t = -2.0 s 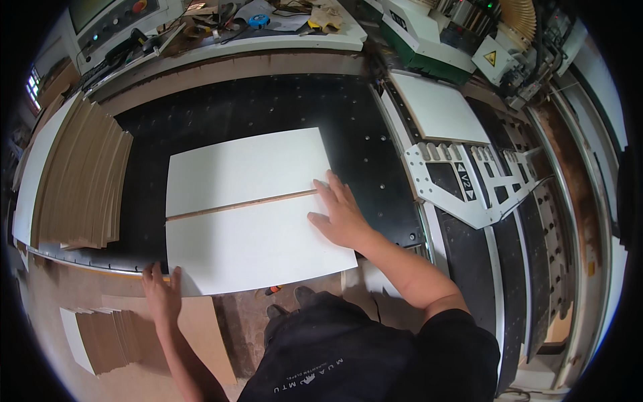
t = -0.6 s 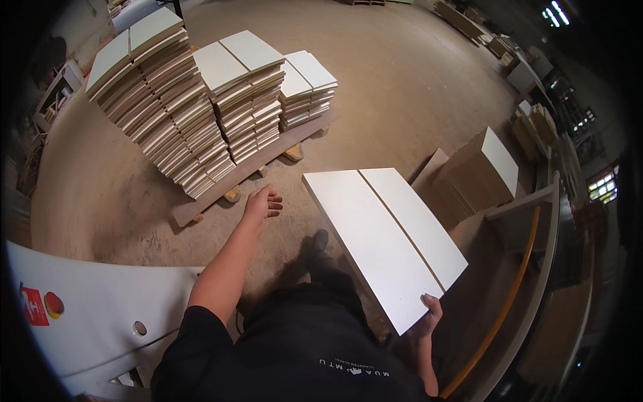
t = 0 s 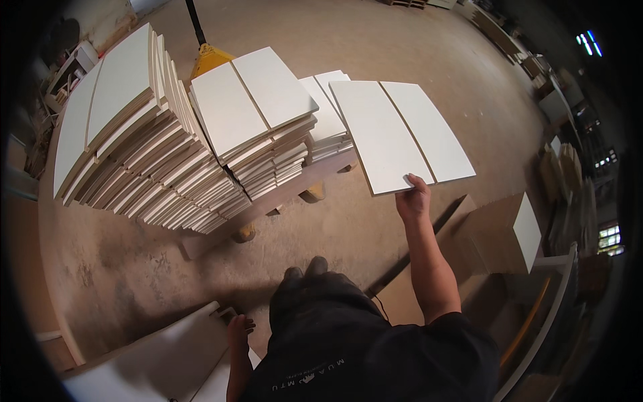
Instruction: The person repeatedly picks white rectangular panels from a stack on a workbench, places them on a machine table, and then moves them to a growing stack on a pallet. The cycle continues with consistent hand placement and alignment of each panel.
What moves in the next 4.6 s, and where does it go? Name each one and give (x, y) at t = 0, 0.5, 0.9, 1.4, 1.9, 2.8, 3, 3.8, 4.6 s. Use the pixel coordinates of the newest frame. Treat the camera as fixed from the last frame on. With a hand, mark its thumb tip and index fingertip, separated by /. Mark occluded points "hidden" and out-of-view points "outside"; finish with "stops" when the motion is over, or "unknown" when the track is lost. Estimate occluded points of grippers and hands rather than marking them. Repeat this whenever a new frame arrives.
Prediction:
white grooved panel: (400, 133) (351, 95) (335, 100) (333, 102) (333, 102) hidden hidden hidden hidden
left hand: (244, 317)/(248, 318) (240, 279)/(243, 283) (233, 251)/(236, 257) (251, 227)/(251, 232) (286, 240)/(283, 243) (426, 342)/(421, 340) (445, 360)/(440, 358) (426, 350)/(423, 350) (440, 380)/(437, 379)
right hand: (410, 175)/(406, 165) (357, 115)/(356, 115) (339, 125)/(335, 126) (356, 237)/(357, 238) (358, 320)/(359, 316) outside outside unknown

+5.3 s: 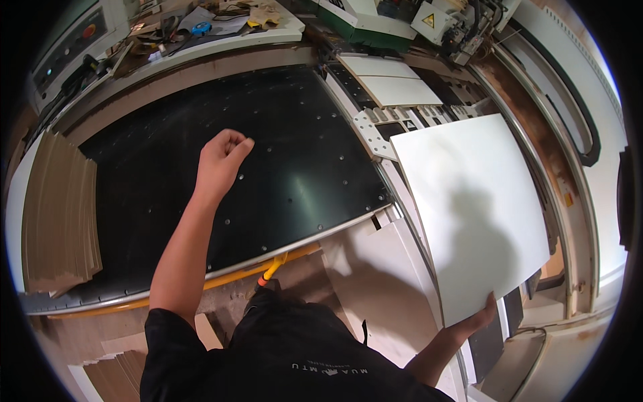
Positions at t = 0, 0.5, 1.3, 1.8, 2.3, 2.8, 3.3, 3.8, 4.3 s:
white grooved panel: (390, 80) (390, 80) (248, 104) (201, 194) (188, 239) (187, 241) (199, 212) stops
white rectangular panel: (472, 211) (459, 199) (442, 151) (371, 108) (275, 105) (264, 107) (274, 97) (288, 93) (303, 95)
left hand: (249, 143)/(246, 148) (313, 91)/(303, 86) (230, 121)/(217, 105) (180, 248)/(156, 227) (166, 287)/(147, 259) (163, 287)/(145, 259) (160, 284)/(143, 256) (162, 274)/(145, 243) (171, 257)/(155, 228)
right hand: (483, 293)/(485, 280) (481, 285)/(475, 268) (491, 219)/(479, 210) (437, 153)/(426, 146) (336, 113)/(326, 116) (322, 94)/(326, 80) (293, 116)/(287, 102) (322, 103)/(317, 92) (342, 103)/(339, 90)

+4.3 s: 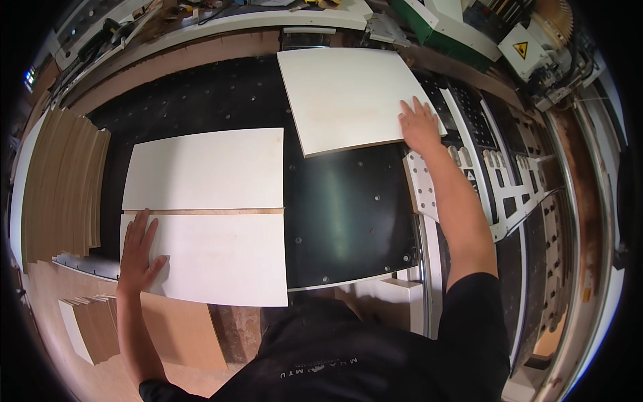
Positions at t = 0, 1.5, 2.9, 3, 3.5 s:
left hand: (165, 257)/(155, 222) (166, 254)/(155, 218) (167, 243)/(155, 210) (166, 243)/(154, 211) (167, 257)/(151, 223)
right hand: (398, 119)/(399, 101) (311, 140)/(325, 108) (318, 120)/(332, 90) stops

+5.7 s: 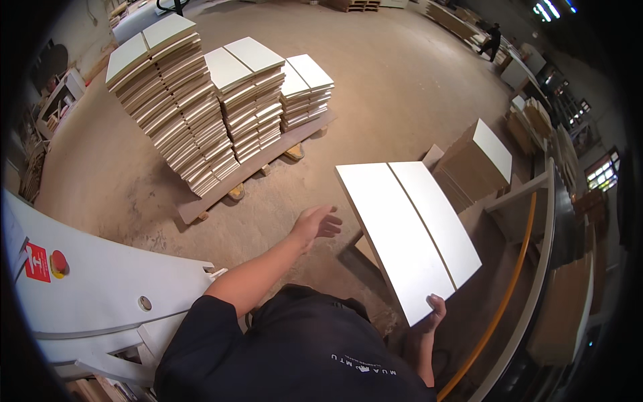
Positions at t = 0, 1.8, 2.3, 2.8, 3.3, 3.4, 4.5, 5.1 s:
white grooved panel: (410, 231) (301, 74) (301, 74) (301, 74) (301, 74) (301, 74) (301, 74) hidden
white rectangular panel: hidden (587, 299) (587, 299) (587, 299) (587, 299) (583, 306) hidden outside
left hand: (328, 207)/(335, 213) (227, 193)/(229, 196) (313, 212)/(307, 214) (401, 233)/(397, 234) (567, 241)/(564, 241) (589, 254)/(588, 249) (598, 315)/(596, 314) (512, 383)/(506, 383)
right hand: (434, 298)/(423, 277) (353, 275)/(351, 279) (375, 304)/(373, 303) (518, 364)/(517, 364) (570, 357)/(563, 362) (570, 351)/(566, 353) outside outside

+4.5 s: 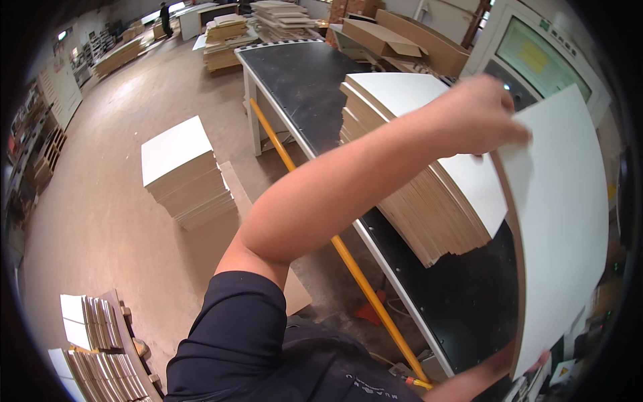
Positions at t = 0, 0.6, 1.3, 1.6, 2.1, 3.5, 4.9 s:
white rectangular panel: hidden (547, 375) (547, 375) (547, 375) (547, 375) (522, 309) (462, 316)
white rectangular panel: (558, 221) (489, 364) (488, 372) (486, 376) outside outside (530, 327)
left hand: (520, 146)/(504, 134) (460, 326)/(455, 322) (446, 358)/(448, 351) (445, 366)/(446, 359) (438, 336)/(437, 335) (519, 315)/(523, 296) (431, 319)/(451, 297)
right hand: (539, 322)/(539, 305) outside outside outside/(457, 393) outside outside (521, 342)/(520, 337)

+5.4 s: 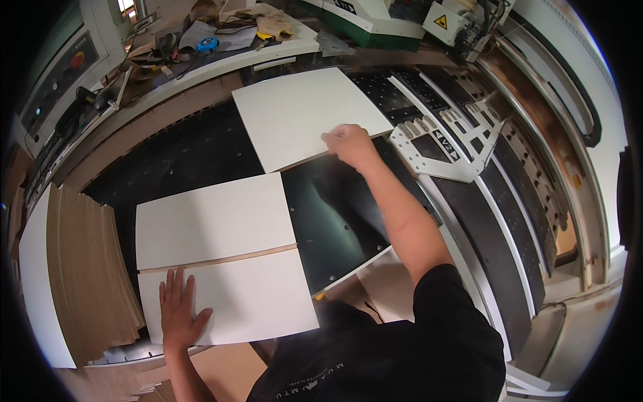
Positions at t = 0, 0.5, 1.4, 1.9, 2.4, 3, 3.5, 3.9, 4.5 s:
white rectangular panel: (221, 261) (221, 261) (213, 256) (215, 256) (206, 247) (210, 242) (250, 252) (300, 286) (280, 394)
white rectangular panel: (306, 116) (317, 108) (321, 98) (324, 98) (324, 98) (324, 98) (324, 98) (324, 98) hidden
left hand: (208, 313)/(190, 279) (207, 312)/(187, 279) (210, 284)/(190, 253) (210, 277)/(190, 248) (210, 285)/(190, 256) (171, 268)/(149, 267) (205, 295)/(177, 281) (261, 355)/(243, 347) outside
right hand: (320, 141)/(327, 140) (305, 137)/(306, 120) (313, 117)/(312, 104) (313, 114)/(313, 101) (311, 124)/(310, 111) (310, 124)/(309, 111) (337, 199)/(336, 176) (378, 230)/(373, 204) (342, 326)/(316, 306)

